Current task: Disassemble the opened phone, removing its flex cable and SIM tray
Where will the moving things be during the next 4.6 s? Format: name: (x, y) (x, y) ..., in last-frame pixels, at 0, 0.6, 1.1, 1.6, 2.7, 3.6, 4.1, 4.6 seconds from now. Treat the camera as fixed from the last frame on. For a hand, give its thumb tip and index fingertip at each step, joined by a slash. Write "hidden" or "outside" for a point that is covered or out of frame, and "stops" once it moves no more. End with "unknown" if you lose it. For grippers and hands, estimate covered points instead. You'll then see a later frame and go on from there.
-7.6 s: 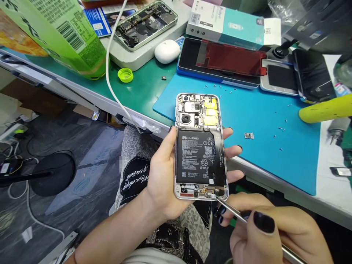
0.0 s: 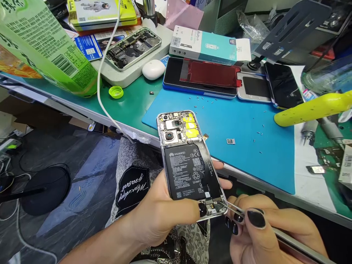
opened Huawei phone: (190, 166) (191, 167) (192, 170) (192, 167) (193, 167) (187, 158) (191, 163) (190, 161)
metal tweezers: (279, 235) hidden hidden (270, 237) (268, 234) (281, 252) (271, 250) (267, 243)
left hand: (220, 214)/(219, 163) (218, 215)/(215, 160) (207, 215)/(219, 167) (215, 227)/(223, 167) (223, 221)/(222, 170) (228, 232)/(220, 162) (223, 206)/(227, 168) (217, 212)/(220, 164)

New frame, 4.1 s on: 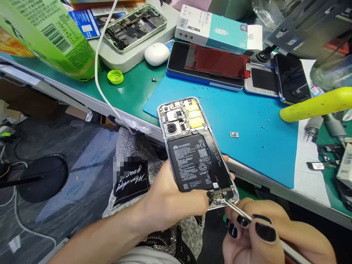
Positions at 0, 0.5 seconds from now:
metal tweezers: (276, 241) (272, 233)
left hand: (229, 197)/(235, 159) (221, 202)/(227, 154)
right hand: (246, 213)/(262, 221) (240, 206)/(256, 218)

